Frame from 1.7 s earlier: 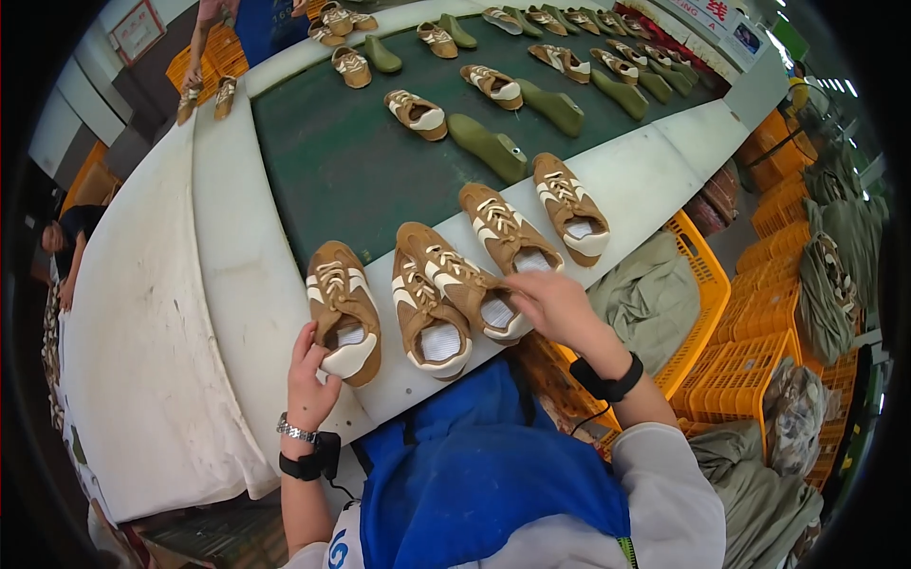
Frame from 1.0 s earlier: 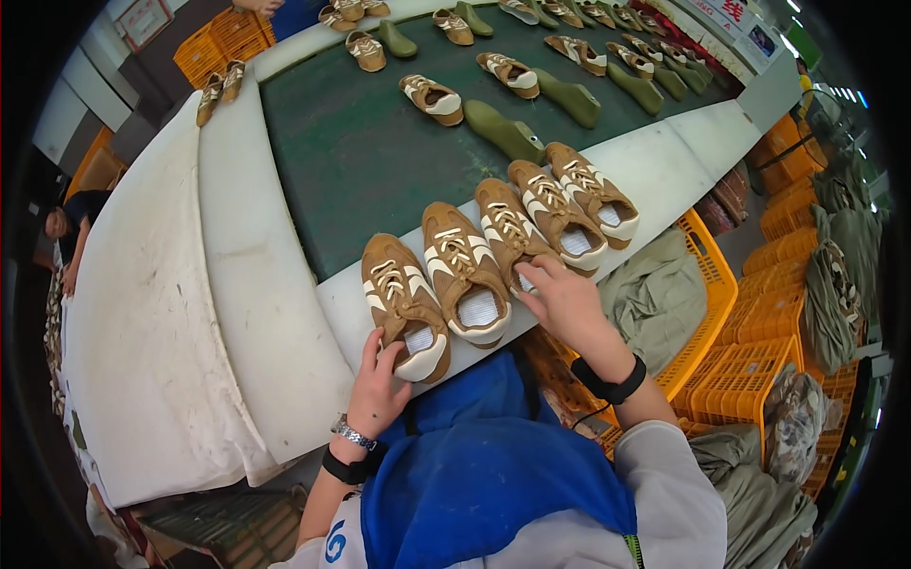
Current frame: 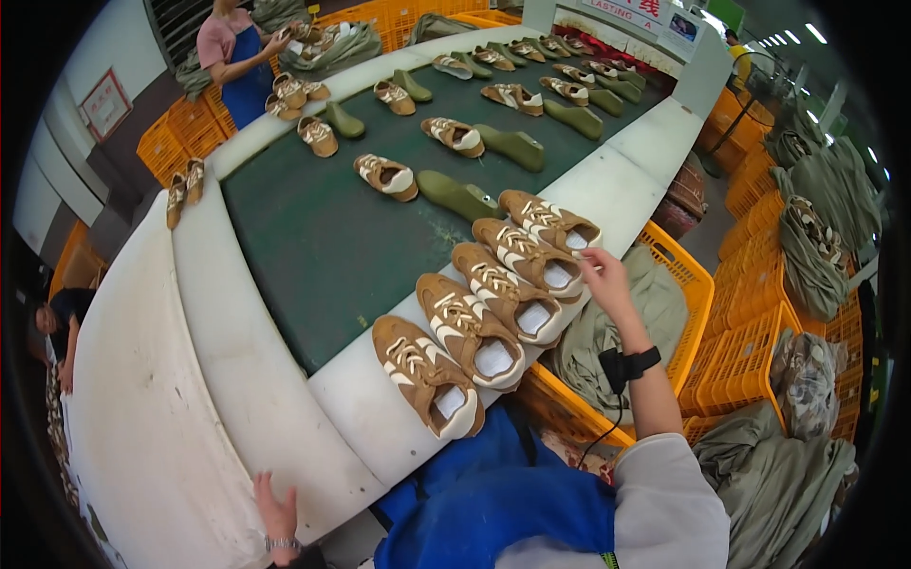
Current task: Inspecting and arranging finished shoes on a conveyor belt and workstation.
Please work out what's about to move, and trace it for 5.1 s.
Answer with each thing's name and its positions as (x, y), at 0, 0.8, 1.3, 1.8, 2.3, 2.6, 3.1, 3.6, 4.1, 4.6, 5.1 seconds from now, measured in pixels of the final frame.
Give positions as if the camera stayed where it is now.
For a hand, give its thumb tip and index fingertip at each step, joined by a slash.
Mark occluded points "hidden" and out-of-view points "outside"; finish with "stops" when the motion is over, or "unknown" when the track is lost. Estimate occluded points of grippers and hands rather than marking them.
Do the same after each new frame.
brown sneaker with white stripes: (549, 222) (576, 232) stops
left hand: (294, 494)/(268, 474) (268, 505)/(253, 503) (270, 504)/(254, 502) (276, 504)/(256, 500) (274, 508)/(254, 504) (277, 505)/(257, 499) (278, 507)/(257, 500) (279, 508)/(258, 501) (274, 506)/(253, 502) (288, 512)/(262, 507) (287, 514)/(261, 509)
right hand: (578, 262)/(576, 257) (568, 271)/(568, 266) (585, 292)/(583, 290) (538, 393)/(552, 387) (537, 390)/(547, 387) (535, 390)/(546, 386) (535, 390)/(545, 386) (534, 390)/(546, 386) (537, 391)/(550, 388) (549, 382)/(562, 379) (550, 384)/(562, 380)

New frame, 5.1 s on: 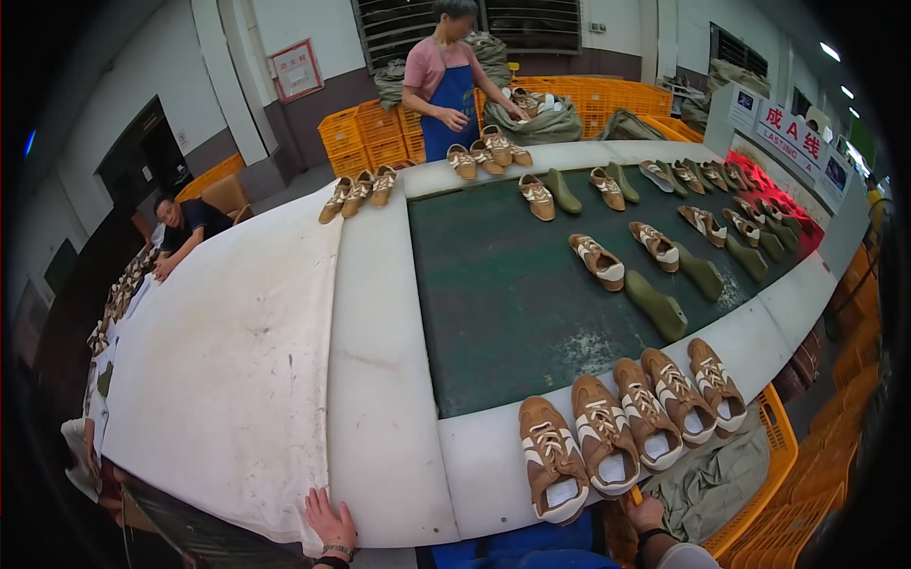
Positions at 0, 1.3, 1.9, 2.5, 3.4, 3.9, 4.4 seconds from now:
left hand: (343, 508)/(321, 491) (349, 506)/(325, 490) (347, 507)/(323, 492) (340, 511)/(317, 494) (341, 476)/(332, 460) (487, 419)/(500, 389) (465, 419)/(480, 392)
right hand: (630, 502)/(640, 503) (631, 487)/(645, 478) (631, 492)/(647, 477) (630, 502)/(639, 502) stops

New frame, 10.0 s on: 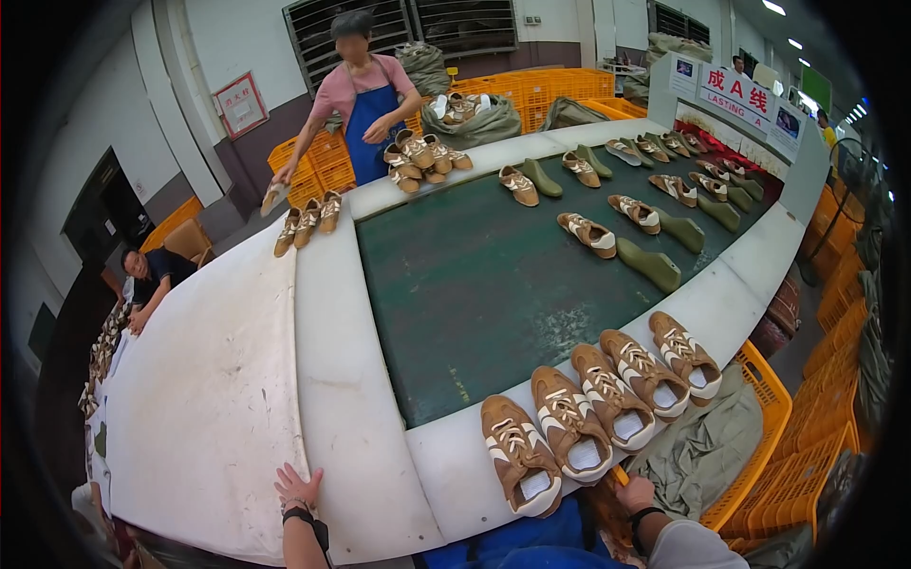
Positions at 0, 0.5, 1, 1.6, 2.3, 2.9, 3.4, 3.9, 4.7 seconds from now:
bunch of three brown sneakers: (296, 228) (296, 228) (296, 228) (294, 365) (290, 384) (294, 386) (296, 395) (270, 404) (383, 359)

